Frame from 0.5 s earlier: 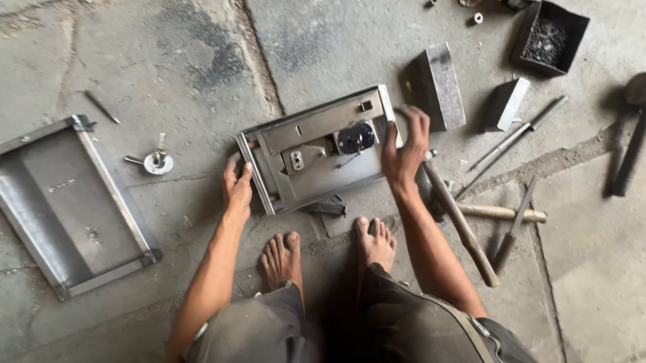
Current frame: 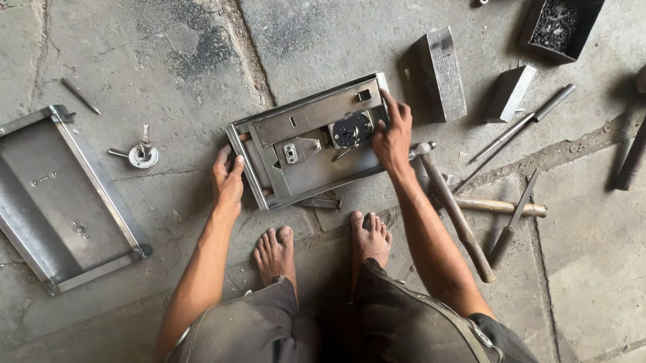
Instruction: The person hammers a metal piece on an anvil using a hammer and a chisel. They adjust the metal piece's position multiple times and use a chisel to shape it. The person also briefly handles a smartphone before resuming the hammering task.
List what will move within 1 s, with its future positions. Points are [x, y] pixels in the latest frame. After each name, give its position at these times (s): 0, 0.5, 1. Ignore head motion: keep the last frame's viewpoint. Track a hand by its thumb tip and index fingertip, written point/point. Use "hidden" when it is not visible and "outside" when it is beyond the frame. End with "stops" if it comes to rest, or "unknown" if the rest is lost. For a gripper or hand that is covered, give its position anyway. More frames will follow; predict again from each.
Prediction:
rectangular steel safe door with lock mechanism: [313, 141] [316, 143] [323, 149]
left hand: [240, 159]/[229, 147] [243, 162]/[232, 148] [295, 187]/[238, 160]
right hand: [385, 122]/[384, 91] [383, 117]/[374, 90] [380, 107]/[371, 83]

